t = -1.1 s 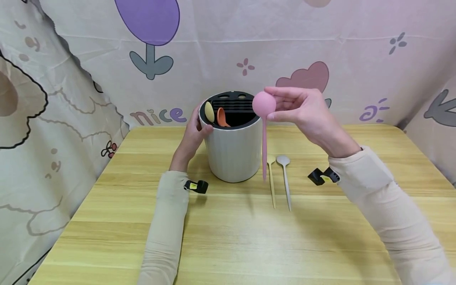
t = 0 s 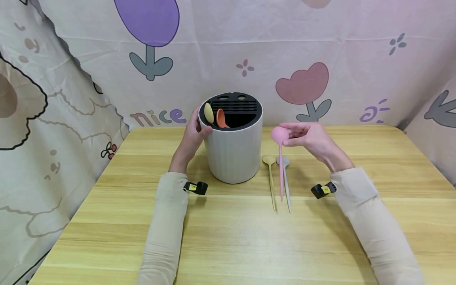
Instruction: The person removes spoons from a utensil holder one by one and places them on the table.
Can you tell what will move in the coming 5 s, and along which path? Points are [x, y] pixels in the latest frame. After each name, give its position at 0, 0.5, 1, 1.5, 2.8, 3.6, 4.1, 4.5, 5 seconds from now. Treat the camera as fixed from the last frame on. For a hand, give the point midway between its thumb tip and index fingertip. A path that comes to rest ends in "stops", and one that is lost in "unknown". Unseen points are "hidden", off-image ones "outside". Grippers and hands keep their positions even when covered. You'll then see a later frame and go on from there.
pink spoon: [281, 153] [282, 162] [285, 169] [286, 170] [302, 178] stops
right hand: [277, 135] [280, 144] [281, 150] [284, 152] [295, 161] [295, 161] [298, 152] [290, 141] [272, 133]

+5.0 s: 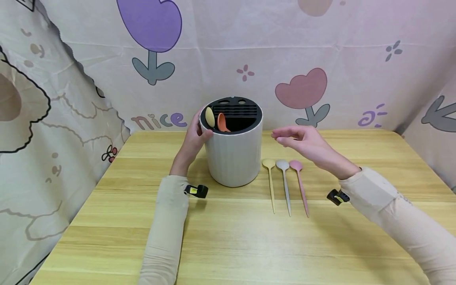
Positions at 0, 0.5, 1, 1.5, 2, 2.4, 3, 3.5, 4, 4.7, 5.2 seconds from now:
orange spoon: [222, 124] [222, 124] [222, 124] [221, 123] [221, 122] [222, 123] [226, 122] [235, 119] [242, 114] [250, 91] hidden
right hand: [272, 137] [250, 125] [225, 120] [215, 118] [214, 122] [217, 121] [224, 120] [234, 115] [242, 110] [251, 77] unknown

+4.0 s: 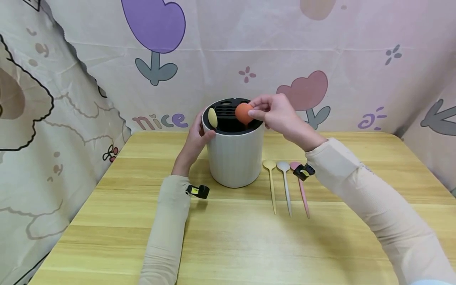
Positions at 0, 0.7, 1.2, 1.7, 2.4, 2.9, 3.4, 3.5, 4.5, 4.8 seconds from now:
orange spoon: [244, 115] [253, 93] hidden hidden [255, 149] [257, 157] [261, 153] [262, 153] [270, 166] [271, 167]
right hand: [244, 111] [255, 78] unknown

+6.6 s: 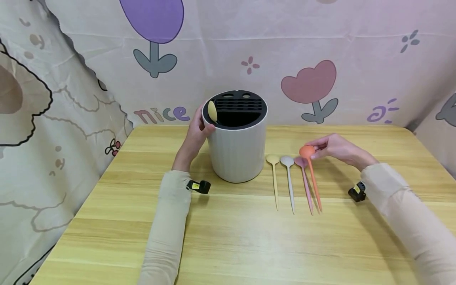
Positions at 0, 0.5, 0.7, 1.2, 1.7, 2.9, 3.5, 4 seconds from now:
orange spoon: [312, 172] [325, 177] [326, 178] [324, 179] stops
right hand: [305, 153] [318, 158] [319, 160] [316, 162] [316, 162] [311, 140] [286, 126] [251, 111]

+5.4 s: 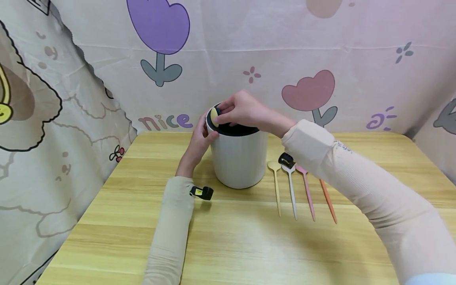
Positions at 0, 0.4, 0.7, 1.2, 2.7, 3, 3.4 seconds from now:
dark blue spoon: [219, 110] [223, 111] [230, 113] [235, 115] [239, 99] [243, 91] [245, 79]
right hand: [210, 114] [215, 113] [222, 116] [229, 118] [238, 80] [241, 66] [246, 52]

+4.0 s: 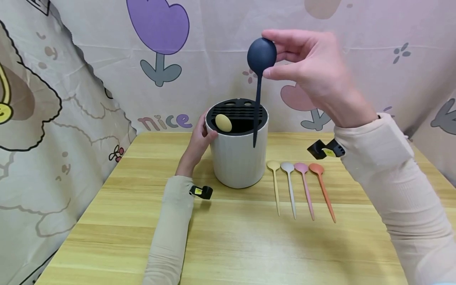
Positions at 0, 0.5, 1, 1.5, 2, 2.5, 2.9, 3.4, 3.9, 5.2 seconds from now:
dark blue spoon: hidden [260, 111] [264, 141] [267, 158] [272, 166] [284, 168] [297, 172] [298, 175] [308, 176] [337, 182]

